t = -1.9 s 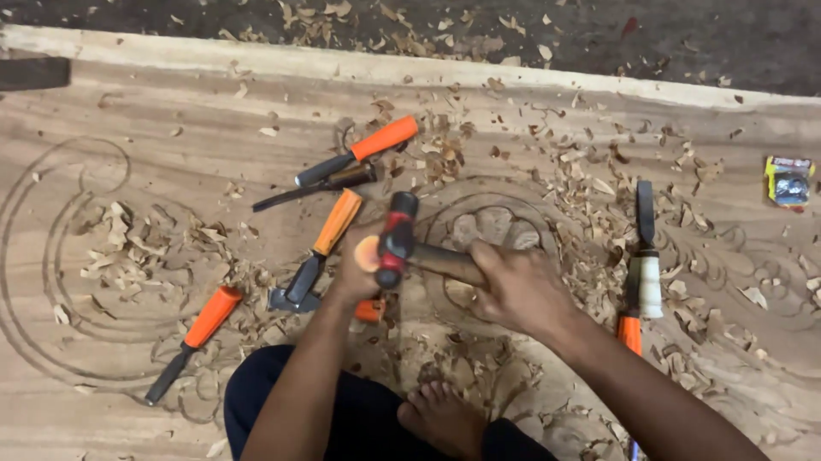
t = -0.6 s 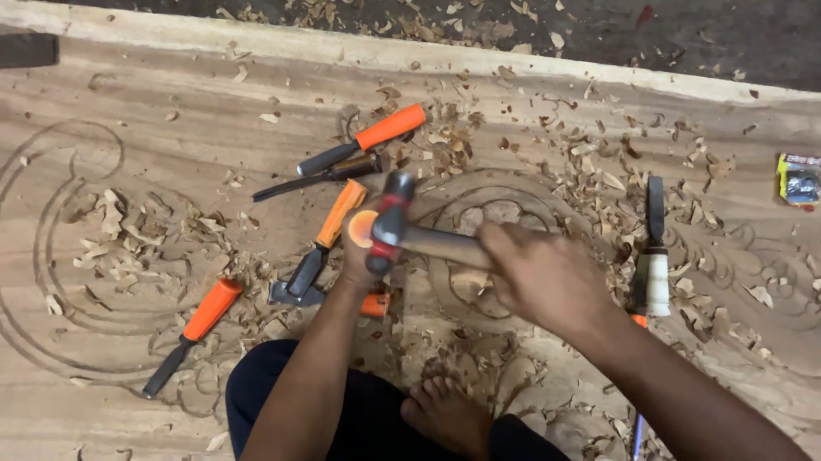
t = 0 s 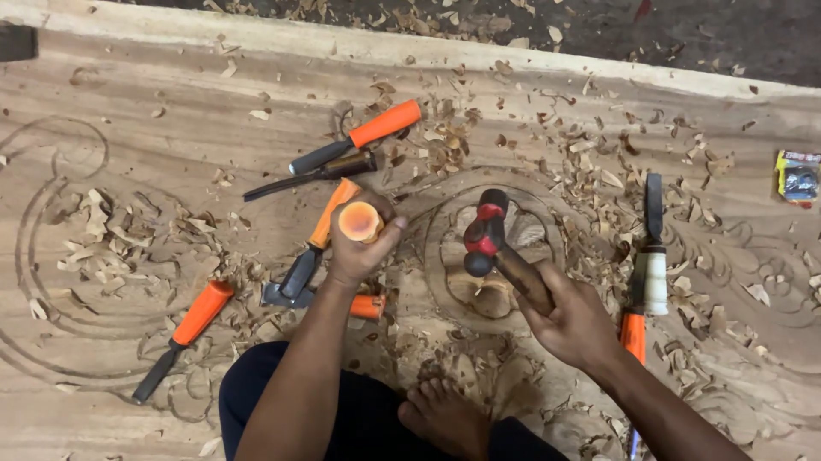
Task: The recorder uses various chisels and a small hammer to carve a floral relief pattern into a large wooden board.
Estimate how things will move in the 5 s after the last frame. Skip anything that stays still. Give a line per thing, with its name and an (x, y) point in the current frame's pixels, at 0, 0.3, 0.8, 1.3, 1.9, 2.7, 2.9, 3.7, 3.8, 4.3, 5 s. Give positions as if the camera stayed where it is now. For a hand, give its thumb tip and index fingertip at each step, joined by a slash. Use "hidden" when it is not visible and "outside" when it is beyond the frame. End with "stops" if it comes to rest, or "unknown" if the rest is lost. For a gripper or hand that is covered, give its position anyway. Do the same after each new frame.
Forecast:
red and black ball-peen hammer: (507, 260) (541, 261) (731, 339) (493, 276) (527, 274) (718, 284) (555, 270) (556, 260) (552, 255) (578, 261) (471, 209)
large gouge with yellow-orange handle: (362, 224) (379, 233) (408, 249) (367, 229) (348, 206) (366, 203) (392, 214) (380, 197) (375, 203) (363, 197) (415, 199)
left hand: (400, 222)/(386, 223) (416, 227)/(402, 232) (437, 240)/(420, 241) (417, 249)/(403, 245) (354, 176)/(331, 168) (397, 191)/(388, 188) (412, 200)/(402, 199) (415, 197)/(408, 191) (406, 196)/(394, 189) (390, 193)/(377, 185) (445, 210)/(435, 193)
right hand: (520, 301)/(530, 284) (538, 298)/(545, 286) (566, 306)/(586, 301) (520, 303)/(517, 280) (529, 314)/(549, 311) (584, 294)/(601, 309) (555, 266)/(555, 285) (544, 297)/(559, 286) (540, 295)/(556, 287) (548, 304)/(559, 294) (522, 244)/(519, 236)

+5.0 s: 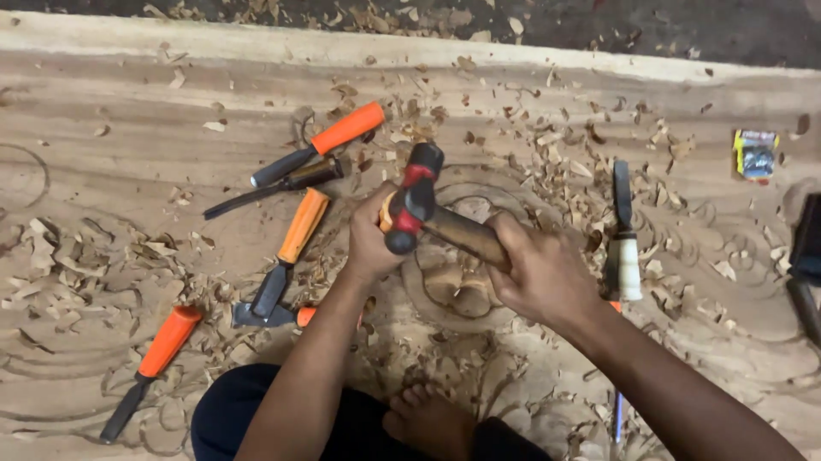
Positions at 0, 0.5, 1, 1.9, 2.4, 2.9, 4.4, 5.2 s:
red and black ball-peen hammer: (446, 223) (507, 269) (519, 273) (599, 278) (480, 251) (770, 302) (519, 317) (519, 317)
large gouge with yellow-orange handle: (390, 215) (356, 217) (364, 237) (414, 239) (417, 299) (388, 233) (332, 274) (342, 279)
left hand: (421, 225)/(410, 208) (379, 222)/(355, 196) (403, 241)/(385, 238) (434, 248)/(422, 240) (441, 279)/(429, 261) (420, 241)/(407, 242) (369, 237)/(351, 249) (379, 242)/(359, 251)
right hand: (498, 256)/(495, 248) (510, 307)/(522, 296) (518, 313)/(534, 304) (561, 285)/(569, 276) (516, 283)/(509, 263) (589, 295)/(614, 303) (434, 426)/(415, 397) (440, 362)/(412, 310)

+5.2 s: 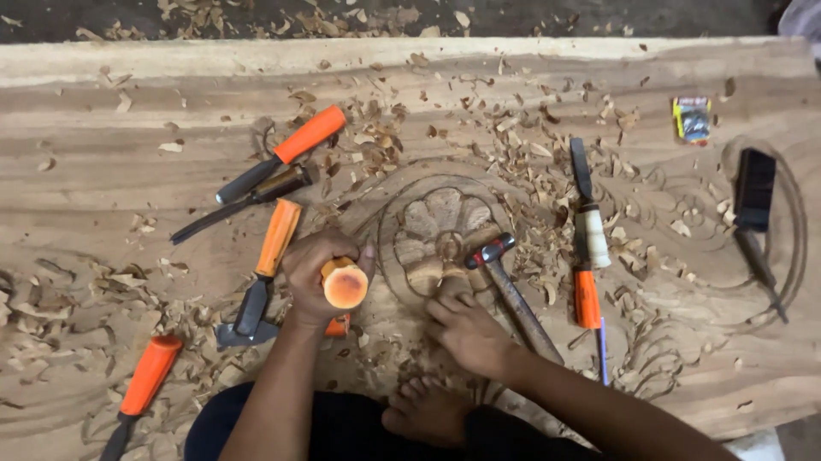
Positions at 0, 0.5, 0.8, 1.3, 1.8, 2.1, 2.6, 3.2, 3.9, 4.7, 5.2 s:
large gouge with yellow-orange handle: (343, 280) (344, 282) (351, 284) (367, 283) (370, 283) (360, 274) (133, 258) (83, 255) stops
smaller chisel with yellow-orange handle: (264, 274) (264, 274) (264, 274) (264, 274) (264, 274) (264, 274) (264, 274) (264, 249) (204, 242) stops
wide chisel with short worn orange handle: (276, 332) (276, 332) (276, 332) (276, 332) (276, 332) (276, 332) (276, 332) (276, 332) (267, 310) (206, 280) (206, 280)
narrow chisel with bright orange handle: (585, 275) (585, 275) (585, 275) (585, 275) (585, 275) (585, 275) (585, 275) (585, 275) (601, 233) (650, 247) (638, 262)
left hand: (369, 239)/(351, 251) (375, 244)/(355, 255) (379, 248)/(357, 260) (393, 251)/(375, 261) (391, 249)/(376, 259) (388, 263)/(375, 254) (188, 235)/(170, 216) (272, 256)/(249, 217) (310, 322)/(321, 281) (420, 378)/(415, 354) (489, 460)/(507, 436)
right hand: (443, 348)/(408, 302) (482, 355)/(449, 332) (484, 346)/(447, 324) (426, 435)/(382, 406) (404, 429)/(395, 411) (411, 426)/(408, 409) (417, 423)/(412, 413) (467, 353)/(455, 339) (581, 248)/(608, 225) (626, 256)/(643, 247) (631, 265)/(636, 263)

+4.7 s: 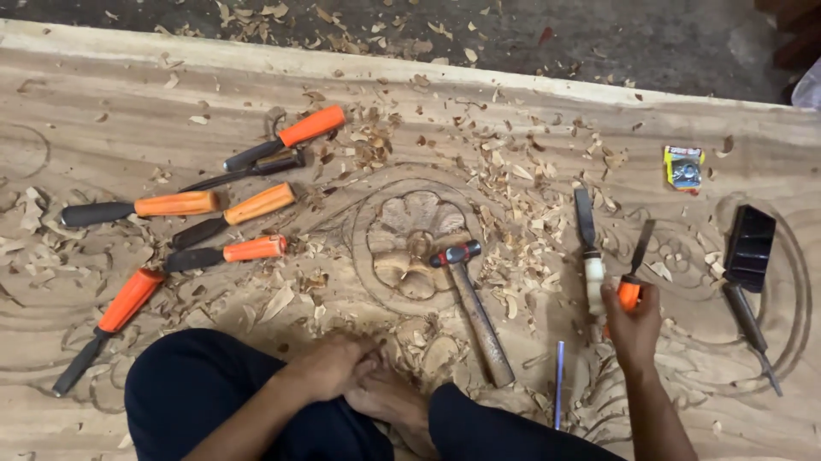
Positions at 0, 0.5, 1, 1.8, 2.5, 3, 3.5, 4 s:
red and black ball-peen hammer: (472, 305) (472, 305) (472, 305) (472, 305) (472, 305) (523, 272) (523, 282) (523, 282)
narrow chisel with bright orange handle: (631, 284) (624, 304) (641, 299) (641, 299) hidden hidden hidden hidden
chisel with white handle: (591, 254) (591, 254) (586, 246) outside (456, 261) (547, 269) (470, 340) (484, 342)
left hand: (373, 363)/(376, 343) (415, 445)/(437, 424) outside (381, 383)/(399, 344) (395, 385)/(400, 356) (407, 345)/(399, 327) (434, 327)/(442, 328) (440, 332)/(451, 330)
right hand: (604, 289)/(625, 284) (614, 304)/(622, 304) (585, 277)/(612, 257) (673, 290)/(671, 264) (455, 303)/(468, 282) (537, 309)/(550, 285) (497, 361)/(486, 332) (509, 358)/(499, 337)

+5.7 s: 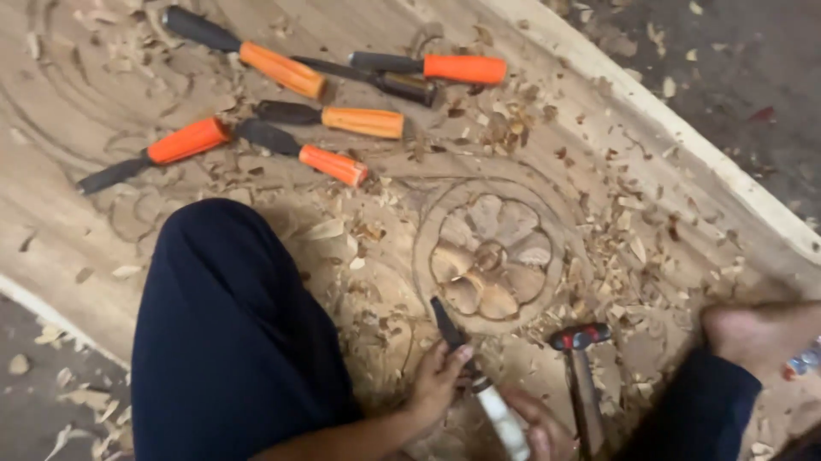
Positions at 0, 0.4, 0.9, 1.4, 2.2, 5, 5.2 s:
chisel with white handle: (478, 382) (471, 412) (477, 413) (498, 413) (489, 406) (466, 391) (461, 381)
left hand: (472, 362)/(473, 359) (459, 366)/(465, 373) (464, 378)/(474, 379) (481, 379)/(487, 387) (475, 370)/(474, 376) (444, 342)/(460, 360) (442, 342)/(461, 364)

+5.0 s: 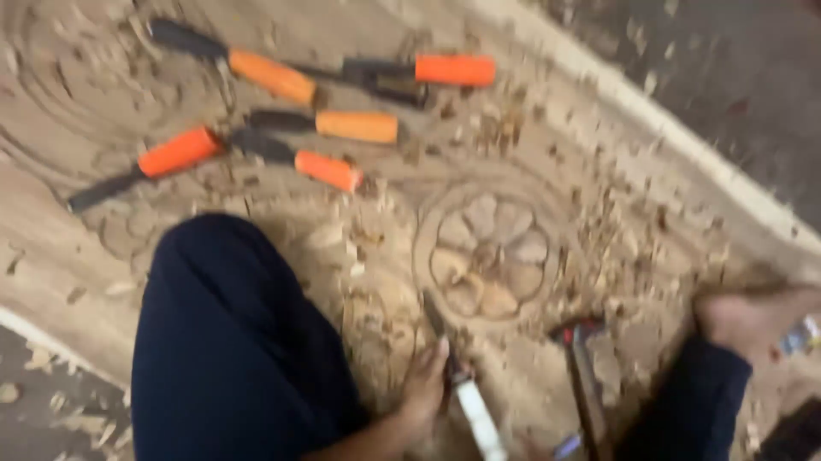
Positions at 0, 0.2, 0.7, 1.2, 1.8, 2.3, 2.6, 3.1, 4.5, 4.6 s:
chisel with white handle: (460, 378) (455, 368) (474, 404) (474, 402) (455, 399) (464, 401) (464, 416) (461, 410) (441, 407) (434, 397)
left hand: (437, 329)/(451, 347) (435, 329)/(453, 351) (454, 370)/(462, 373) (457, 371)/(466, 378) (431, 363)/(441, 366) (449, 370)/(457, 377) (444, 384)/(453, 385) (445, 375)/(455, 384) (426, 353)/(438, 367) (422, 347)/(438, 362)
right hand: (449, 460)/(459, 410) (461, 404)/(474, 362) (481, 445)/(485, 405) (486, 440)/(488, 407) (463, 434)/(466, 399) (472, 434)/(475, 401) (474, 447)/(479, 417) (467, 443)/(473, 411) (470, 404)/(459, 383) (463, 399)/(461, 377)

